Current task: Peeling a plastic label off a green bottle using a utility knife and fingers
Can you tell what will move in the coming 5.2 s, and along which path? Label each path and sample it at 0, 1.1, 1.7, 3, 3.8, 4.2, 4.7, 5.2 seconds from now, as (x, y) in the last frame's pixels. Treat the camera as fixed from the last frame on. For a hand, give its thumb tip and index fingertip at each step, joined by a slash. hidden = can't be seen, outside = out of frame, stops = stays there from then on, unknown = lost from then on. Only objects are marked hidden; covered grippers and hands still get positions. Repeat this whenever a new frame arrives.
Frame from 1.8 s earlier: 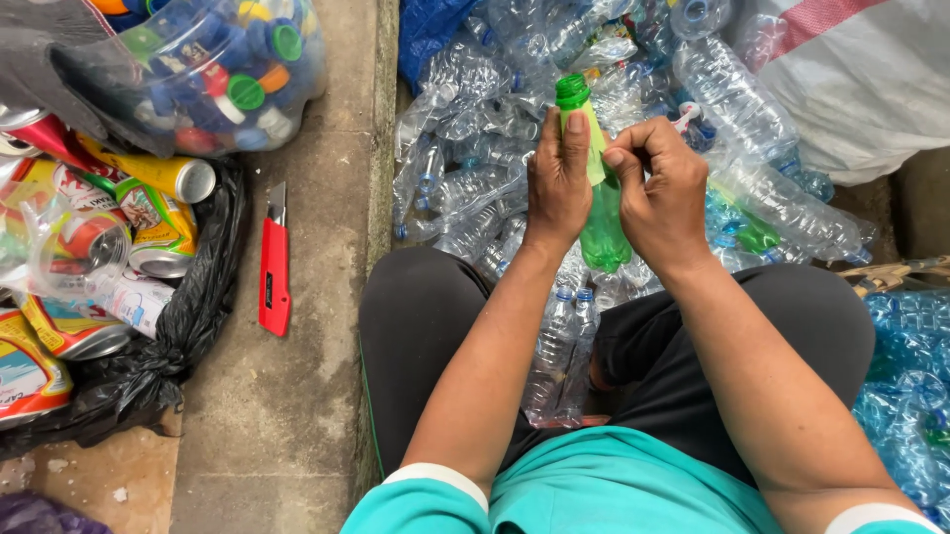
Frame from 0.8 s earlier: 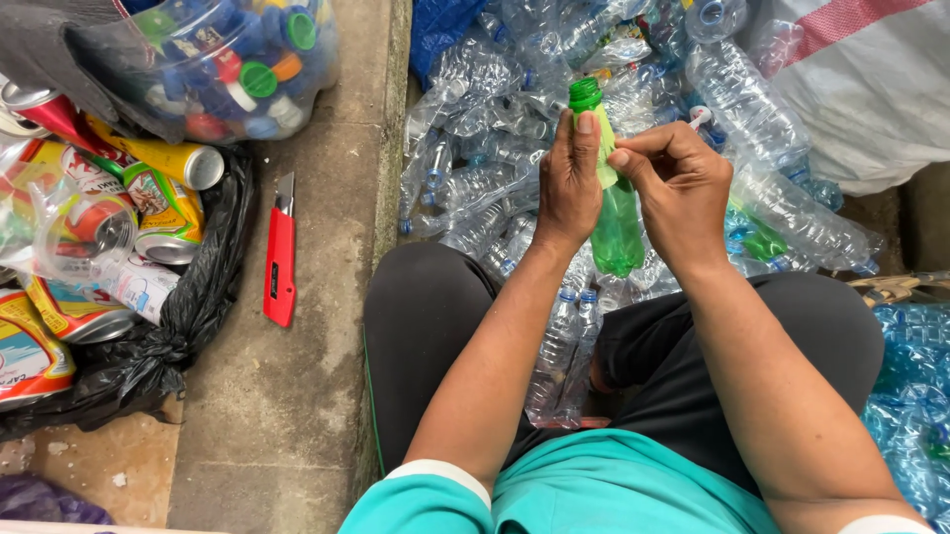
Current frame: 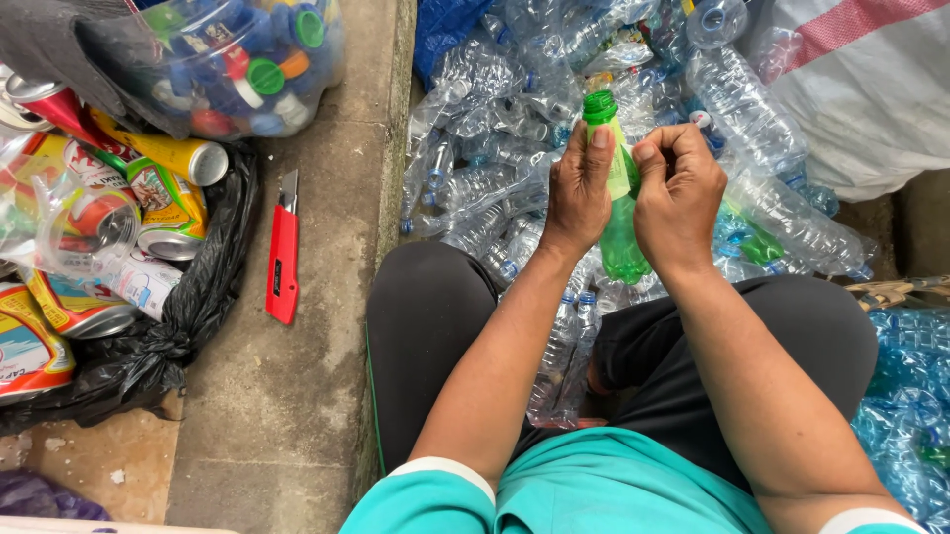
green plastic bottle: (616, 191) (615, 195) (615, 199) (630, 206) (625, 215) (627, 219) stops
pale green and white bottle label: (617, 160) (617, 167) (615, 170) (635, 167) (627, 181) stops
left hand: (601, 134)/(617, 147) (604, 141)/(613, 152) (600, 146)/(611, 153) (614, 142)/(645, 133) (617, 148)/(650, 139) (623, 151)/(654, 135) (629, 153)/(660, 146) (624, 152)/(650, 154)
right hand: (643, 138)/(639, 157) (636, 134)/(631, 150) (632, 136)/(627, 153) (693, 135)/(676, 116) (646, 141)/(643, 137) (652, 141)/(649, 149) (662, 154)/(672, 138) (655, 160)/(652, 144)

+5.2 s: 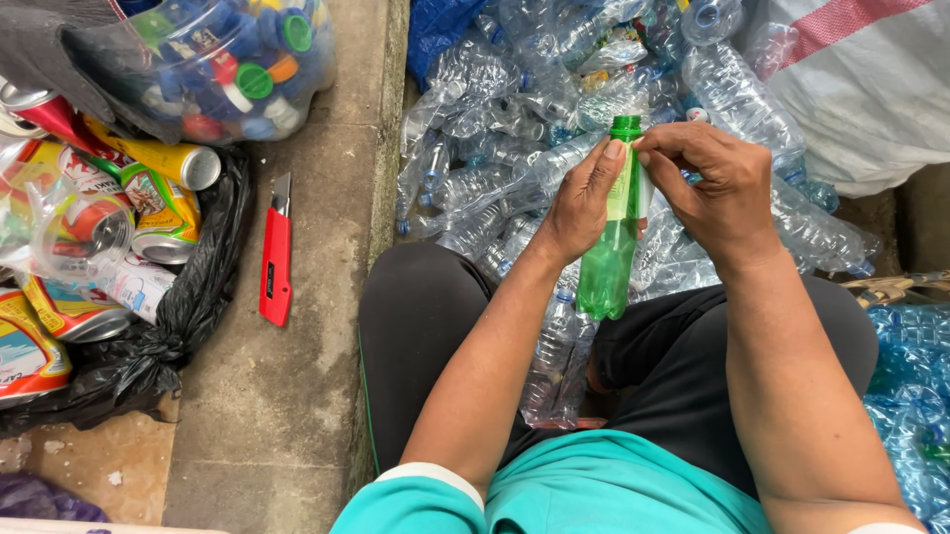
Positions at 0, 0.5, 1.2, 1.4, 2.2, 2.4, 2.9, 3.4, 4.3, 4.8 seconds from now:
left hand: (615, 149)/(643, 151) (615, 153)/(643, 147) (618, 155)/(648, 155) (622, 155)/(653, 150) (618, 148)/(657, 174) (625, 149)/(662, 179) (634, 160)/(662, 184) (629, 151)/(660, 180) (642, 164)/(644, 166) (643, 169)/(645, 164)
right hand: (646, 157)/(643, 142) (647, 160)/(645, 154) (649, 161)/(647, 151) (653, 142)/(647, 156) (683, 163)/(654, 146) (678, 169)/(657, 151) (684, 159)/(661, 153) (677, 143)/(683, 131) (670, 155)/(701, 107) (668, 159)/(719, 107)

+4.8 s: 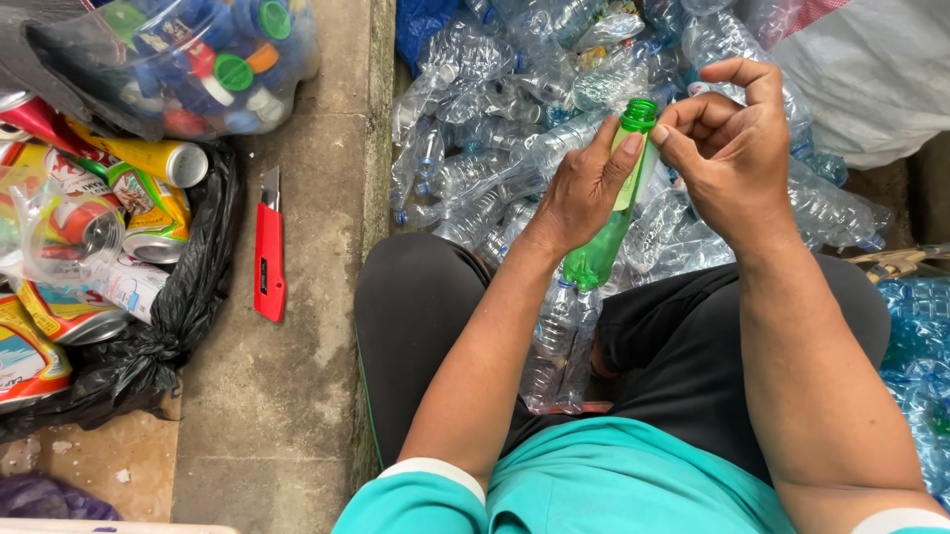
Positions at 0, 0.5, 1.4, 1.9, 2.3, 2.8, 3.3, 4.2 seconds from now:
green plastic bottle: (615, 200) (618, 202) (618, 194) (624, 192) (641, 161) (649, 167) (629, 162) (630, 173)
pale green and white bottle label: (626, 172) (628, 171) (627, 164) (630, 165) (639, 149) (660, 143) (657, 131) (643, 152)
left hand: (634, 147)/(637, 142) (626, 138)/(648, 137) (628, 135)/(634, 140) (620, 141)/(645, 134) (674, 181)/(647, 142) (675, 176)/(660, 144) (659, 166)/(635, 137) (659, 160)/(636, 145)
right hand: (660, 135)/(711, 78) (660, 129)/(712, 91) (647, 119)/(650, 128) (662, 112)/(660, 127) (682, 111)/(680, 120) (698, 95)/(692, 104) (720, 88)/(684, 88) (668, 104)/(665, 114)

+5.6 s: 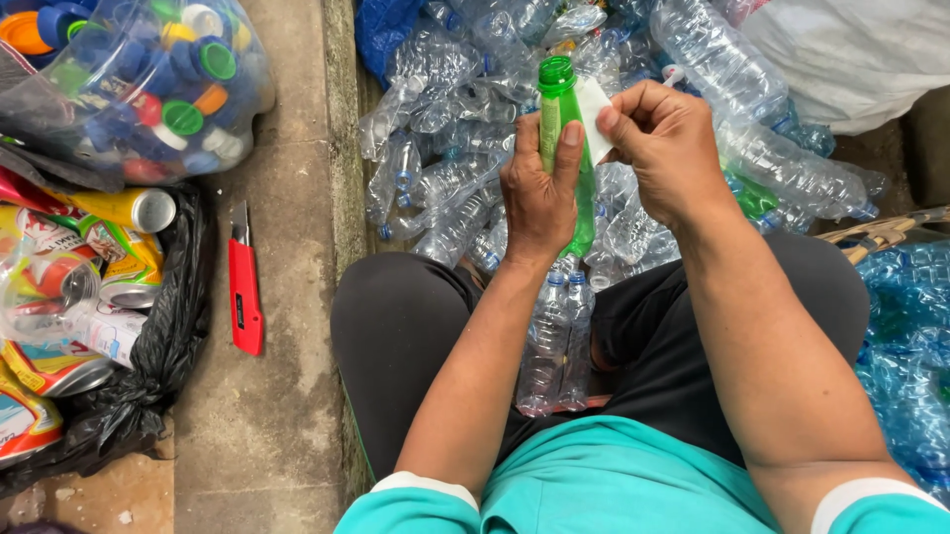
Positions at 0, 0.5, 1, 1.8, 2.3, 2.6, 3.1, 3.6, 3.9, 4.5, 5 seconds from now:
green plastic bottle: (567, 157) (565, 162) (576, 161) (594, 168) (580, 160) (554, 161) (543, 157) (552, 163) (553, 164) (556, 174) (560, 162)
pale green and white bottle label: (592, 119) (585, 119) (604, 133) (617, 145) (608, 134) (578, 127) (573, 126) (579, 127) (583, 130) (593, 139) (585, 123)
left hand: (575, 133)/(567, 127) (553, 136)/(563, 140) (584, 150)/(577, 127) (615, 162)/(604, 128) (576, 135)/(577, 117) (530, 125)/(537, 110) (556, 116)/(543, 129) (551, 118)/(562, 129) (549, 127)/(567, 118) (547, 132)/(579, 116) (571, 148)/(565, 126)
right hand: (599, 115)/(606, 122) (608, 110)/(598, 111) (596, 108)/(601, 113) (610, 110)/(615, 108) (626, 98)/(620, 99) (591, 127)/(582, 104) (572, 131)/(579, 147) (591, 120)/(592, 143) (597, 131)/(600, 146) (616, 135)/(607, 147) (570, 126)/(609, 66)

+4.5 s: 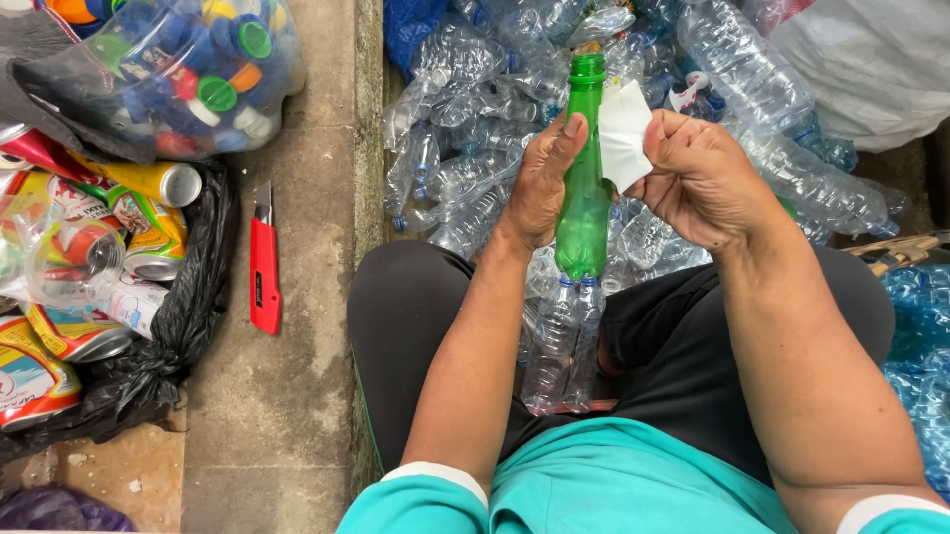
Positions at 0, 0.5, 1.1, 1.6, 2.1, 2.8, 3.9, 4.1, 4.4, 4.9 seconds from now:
green plastic bottle: (583, 169) (587, 158) (596, 163) (608, 171) (597, 179) (589, 151) (603, 182) (583, 182) (564, 156) (568, 153)
pale green and white bottle label: (623, 135) (616, 119) (629, 139) (642, 153) (631, 149) (630, 129) (628, 143) (606, 137) (582, 126) (604, 124)
left hand: (578, 126)/(610, 113) (602, 143)/(594, 122) (654, 165)/(612, 136) (637, 156)/(627, 138) (613, 149)/(618, 132) (637, 152)/(589, 137) (594, 145)/(614, 151) (569, 142)/(584, 156) (558, 123)/(563, 125) (570, 124)/(571, 123)
right hand: (648, 132)/(637, 144) (601, 121)/(644, 63) (633, 108)/(638, 112) (647, 111)/(650, 109) (636, 116)/(635, 115) (624, 112)/(628, 115) (631, 112)/(631, 110) (635, 102)/(614, 96) (579, 137)/(587, 138) (599, 125)/(609, 137)

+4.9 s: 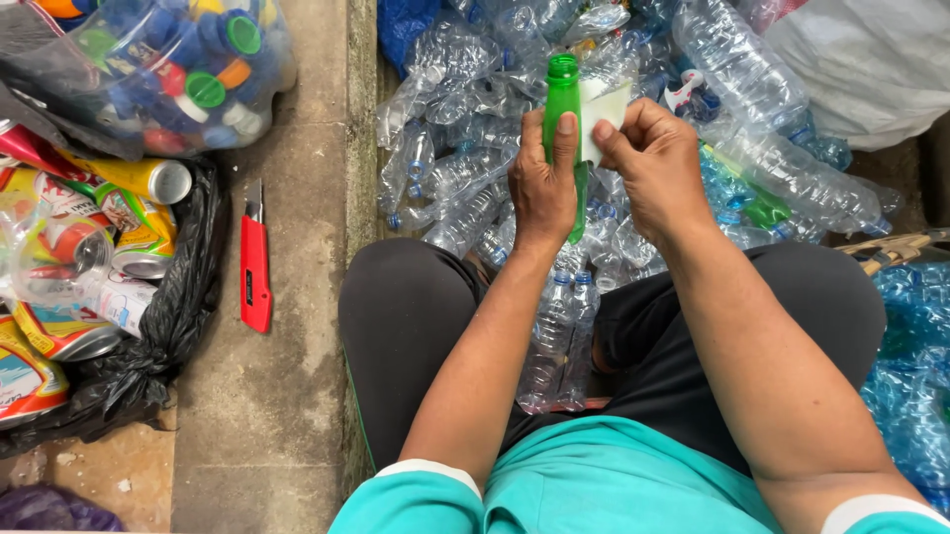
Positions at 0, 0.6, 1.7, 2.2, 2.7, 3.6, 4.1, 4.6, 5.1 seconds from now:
green plastic bottle: (566, 150) (570, 155) (574, 167) (586, 183) (586, 169) (596, 167) (599, 167) (606, 167) (604, 175)
pale green and white bottle label: (601, 120) (607, 120) (613, 123) (622, 136) (615, 139) (628, 135) (632, 162) (644, 165) (639, 157)
left hand: (568, 120)/(568, 120) (545, 123)/(574, 125) (586, 112)/(597, 136) (581, 124)/(624, 153) (585, 134)/(607, 123) (597, 140)/(613, 137) (609, 150)/(607, 153) (622, 148)/(617, 145) (605, 148)/(624, 144)
right hand: (597, 122)/(606, 134) (620, 116)/(628, 129) (618, 123)/(614, 121) (641, 122)/(639, 136) (707, 77)/(693, 60) (659, 104)/(661, 123) (637, 111)/(633, 85) (653, 101)/(658, 123) (665, 98)/(642, 105)

